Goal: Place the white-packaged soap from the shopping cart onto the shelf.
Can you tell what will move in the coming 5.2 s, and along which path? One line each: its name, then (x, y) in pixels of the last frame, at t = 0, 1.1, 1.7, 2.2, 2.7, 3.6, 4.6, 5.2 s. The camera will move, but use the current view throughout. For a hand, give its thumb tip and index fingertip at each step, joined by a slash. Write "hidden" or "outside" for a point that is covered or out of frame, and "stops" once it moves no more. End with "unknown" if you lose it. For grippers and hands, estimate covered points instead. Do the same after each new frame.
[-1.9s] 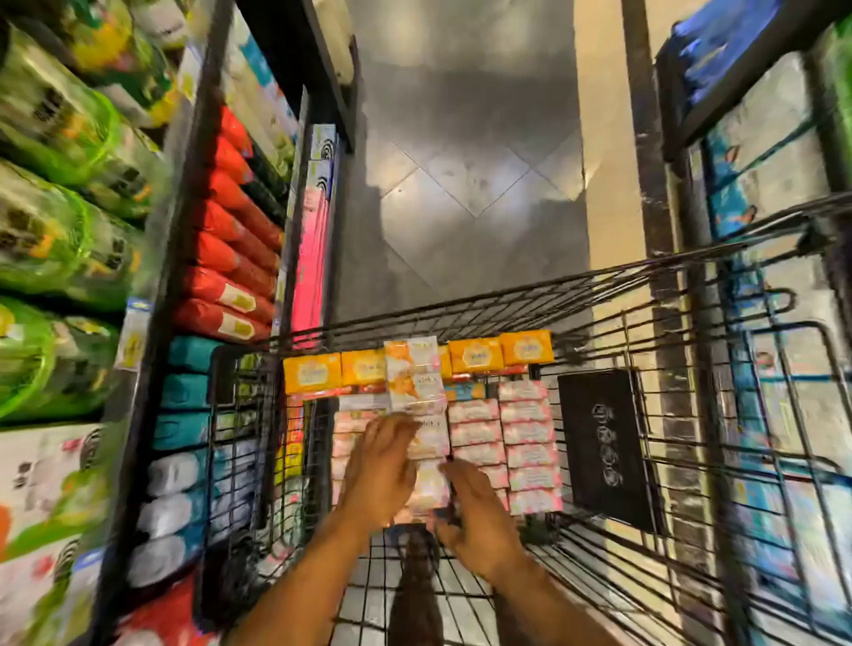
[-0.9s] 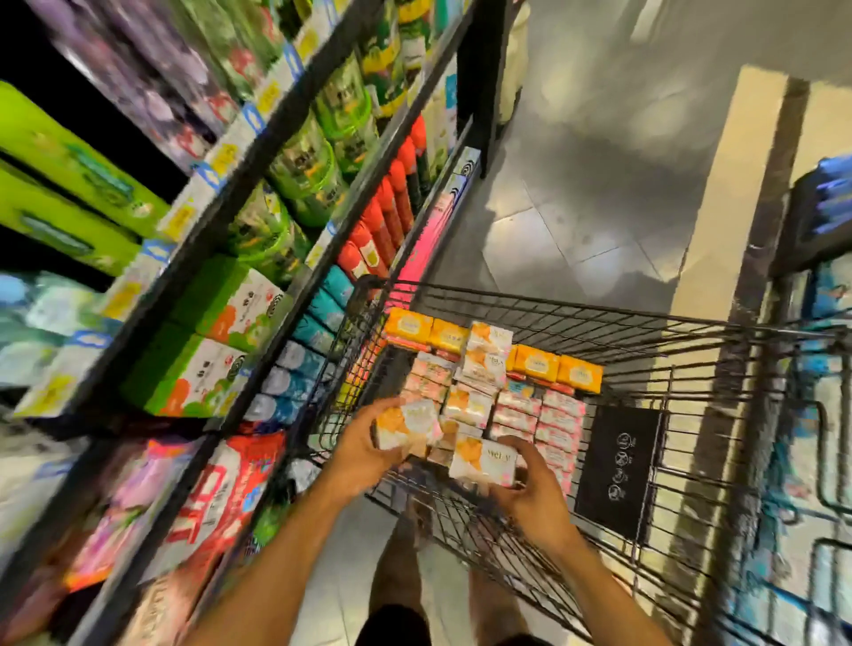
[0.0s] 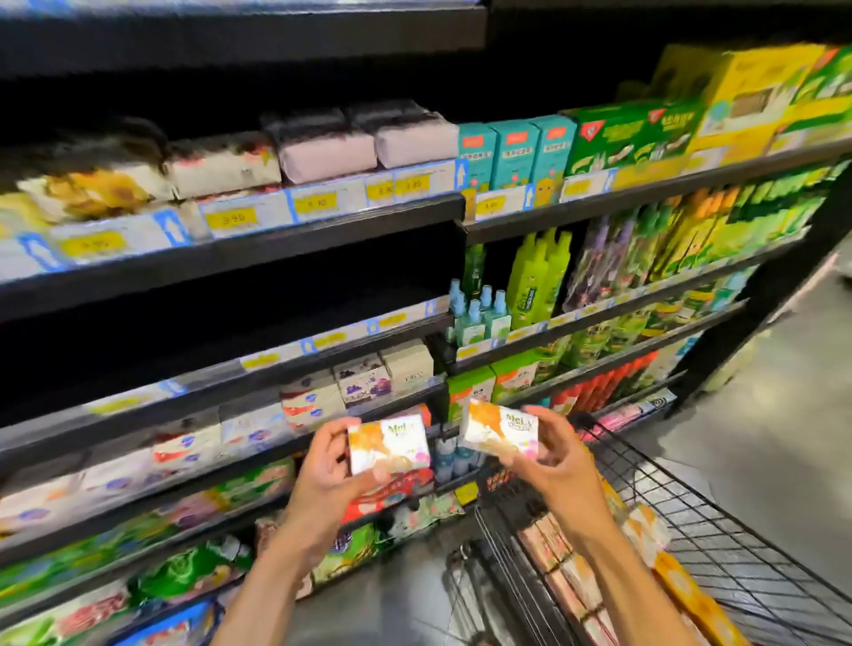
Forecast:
white and orange soap box: (501, 429) (377, 256) (364, 249) (369, 255) stops
white and orange soap box: (389, 445) (349, 359) (352, 363) (365, 331) (376, 255) (360, 234) hidden hidden
left hand: (395, 477)/(365, 428) (353, 376)/(315, 344) (355, 380)/(316, 350) (365, 345)/(329, 315) (362, 358)/(346, 313) (363, 368)/(349, 320) (444, 429)/(451, 395) (604, 531)/(614, 507)
right hand: (509, 469)/(521, 420) (393, 275)/(392, 243) (377, 259)/(381, 237) (399, 335)/(376, 295) (394, 270)/(392, 244) (384, 244)/(381, 225) (538, 383)/(553, 360) (653, 591)/(670, 572)

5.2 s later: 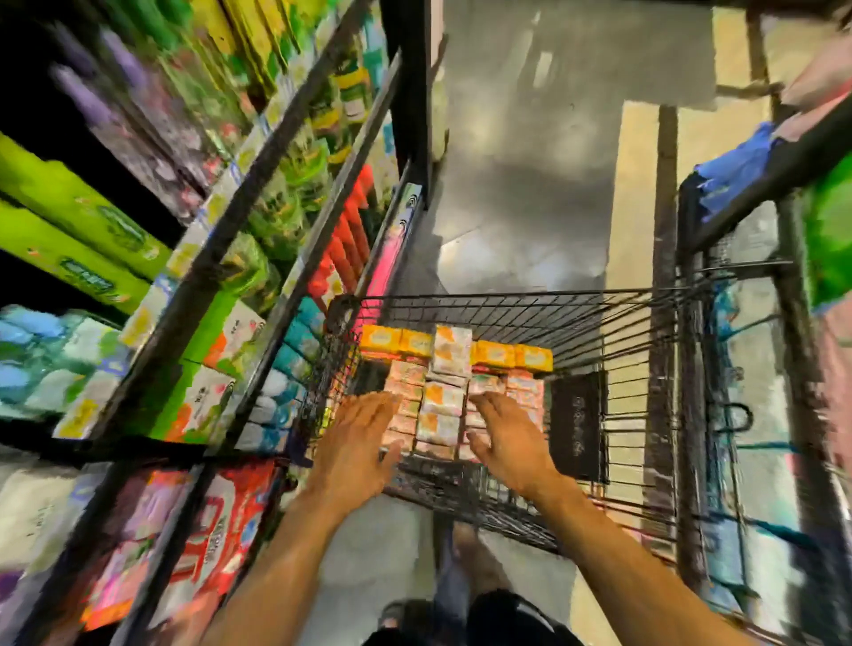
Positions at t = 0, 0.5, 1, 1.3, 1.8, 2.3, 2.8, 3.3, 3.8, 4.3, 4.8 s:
white and orange soap box: (438, 428) (438, 428) (438, 432) (450, 436) (467, 436) (372, 446) outside outside outside outside outside
white and orange soap box: (443, 397) (443, 397) (443, 397) (441, 399) (403, 422) (257, 524) outside outside outside outside outside
left hand: (398, 444)/(396, 403) (425, 416)/(422, 394) (435, 414)/(428, 379) (434, 414)/(430, 384) (394, 441)/(386, 410) (267, 563)/(213, 532) outside outside outside outside outside
right hand: (470, 434)/(473, 400) (457, 448)/(466, 420) (439, 450)/(453, 422) (455, 453)/(461, 427) (479, 457)/(474, 419) (410, 468)/(392, 424) outside outside outside outside outside

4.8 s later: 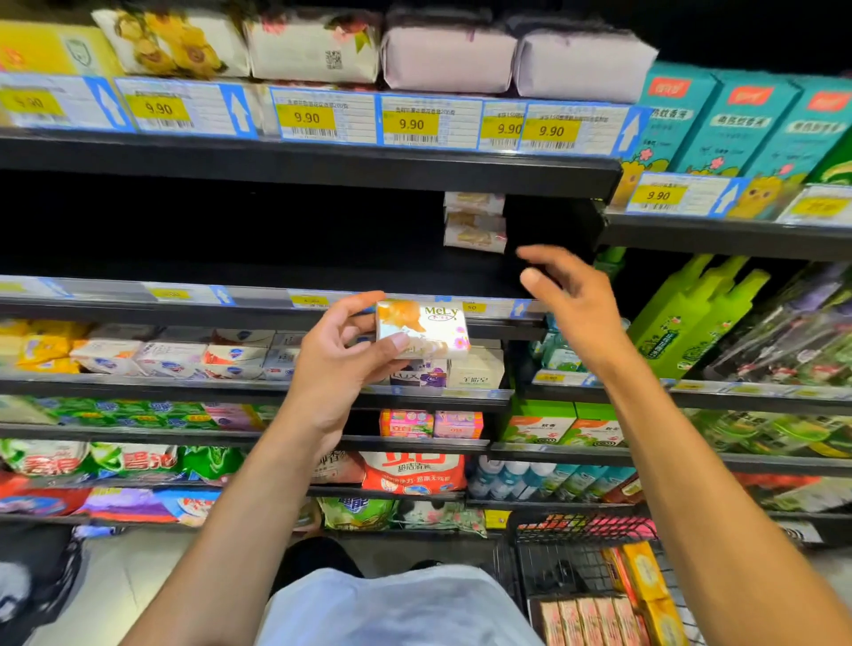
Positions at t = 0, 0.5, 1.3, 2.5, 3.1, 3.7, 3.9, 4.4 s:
white and orange soap box: (422, 328) (464, 288) (475, 214) (478, 221) stops
left hand: (401, 338)/(383, 298) (441, 299)/(417, 248) (418, 355)/(429, 289) (541, 518)/(574, 481) outside outside outside outside
right hand: (521, 278)/(516, 257) (479, 320)/(485, 264) (480, 234)/(496, 212) (676, 609)/(704, 595) outside outside outside outside

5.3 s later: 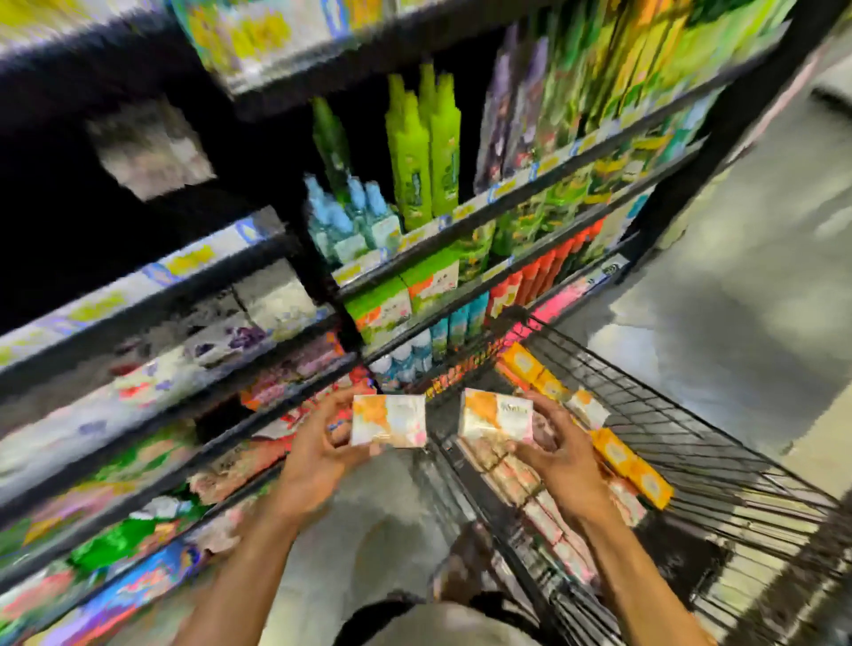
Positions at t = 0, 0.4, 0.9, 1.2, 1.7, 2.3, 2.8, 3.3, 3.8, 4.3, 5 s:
white and orange soap box: (497, 417) (339, 362) (179, 208) (187, 191) (189, 199) (177, 205) stops
white and orange soap box: (389, 420) (175, 500) (96, 417) (108, 366) (103, 343) (122, 332) (127, 271) (148, 182) (167, 178) stops
left hand: (382, 461)/(367, 403) (177, 551)/(158, 461) (121, 446)/(61, 398) (126, 396)/(67, 352) (121, 378)/(52, 330) (139, 371)/(71, 321) (128, 316)/(55, 259) (176, 350)/(113, 269) (170, 354)/(115, 273) (198, 353)/(194, 300) (510, 436)/(532, 400)
right hand: (511, 454)/(519, 405) (375, 398)/(373, 343) (202, 226)/(219, 170) (196, 196)/(213, 167) (209, 206)/(211, 168) (212, 267)/(204, 236) (194, 293)/(161, 219) (175, 196)/(170, 140) (195, 188)/(199, 138) (327, 270)/(345, 227) (608, 480)/(636, 451)

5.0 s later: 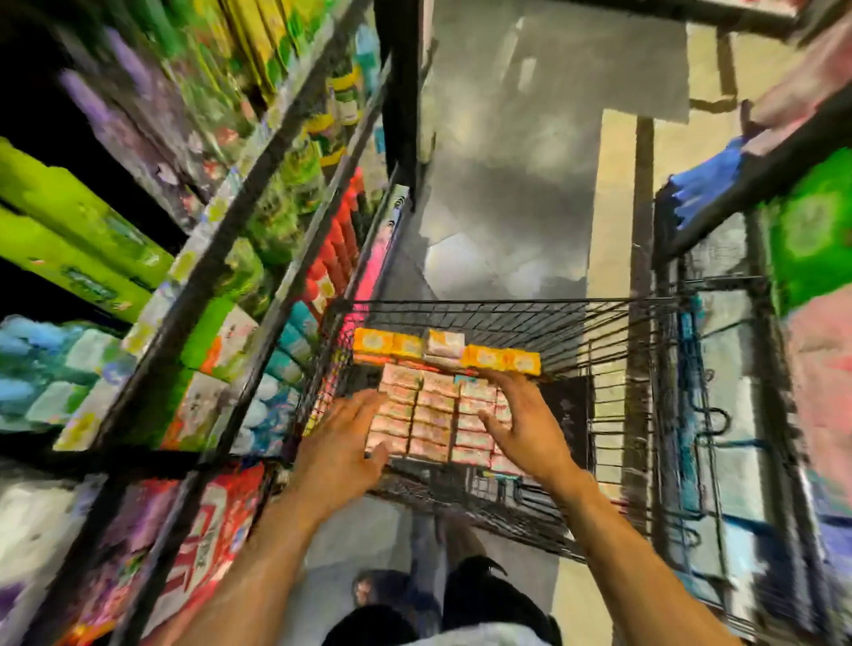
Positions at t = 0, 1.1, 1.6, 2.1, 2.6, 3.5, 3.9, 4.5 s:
white and orange soap box: (446, 344) (477, 351) (497, 375) (470, 360) (247, 421) outside outside hidden
white and orange soap box: (443, 361) (447, 341) (447, 353) (389, 365) (126, 534) outside outside outside
left hand: (384, 447)/(382, 397) (424, 370)/(427, 350) (437, 368)/(442, 340) (398, 391)/(387, 351) (179, 564)/(89, 532) outside outside outside
right hand: (482, 414)/(487, 373) (478, 366)/(486, 351) (496, 402)/(508, 377) (476, 392)/(475, 352) (309, 429)/(272, 375) outside outside outside

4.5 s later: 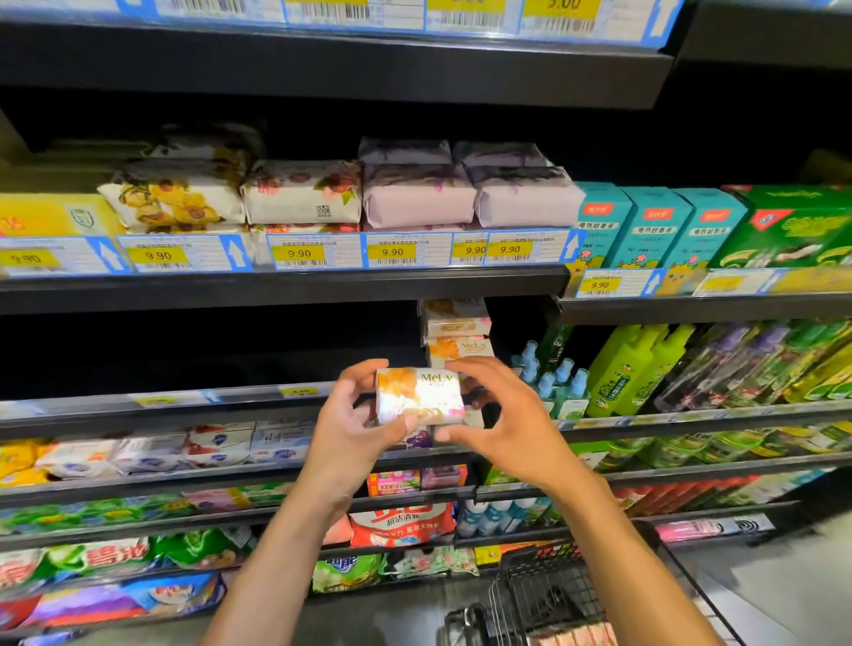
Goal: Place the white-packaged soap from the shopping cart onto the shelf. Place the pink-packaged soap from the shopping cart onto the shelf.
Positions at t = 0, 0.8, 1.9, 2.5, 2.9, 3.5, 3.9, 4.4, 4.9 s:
white and orange soap box: (419, 397) (466, 346) (475, 351) stops
pink floral soap pack: outside outside outside outside outside outside outside outside (610, 607)
pink floral soap pack: outside outside outside outside outside outside outside outside (493, 572)
left hand: (414, 421)/(387, 365) (395, 438)/(406, 375) (572, 630)/(597, 587) outside outside outside outside outside/(642, 642) (487, 551)/(506, 549)
right hand: (438, 432)/(446, 368) (481, 365)/(484, 323) outside outside outside outside outside outside (621, 617)/(626, 598)

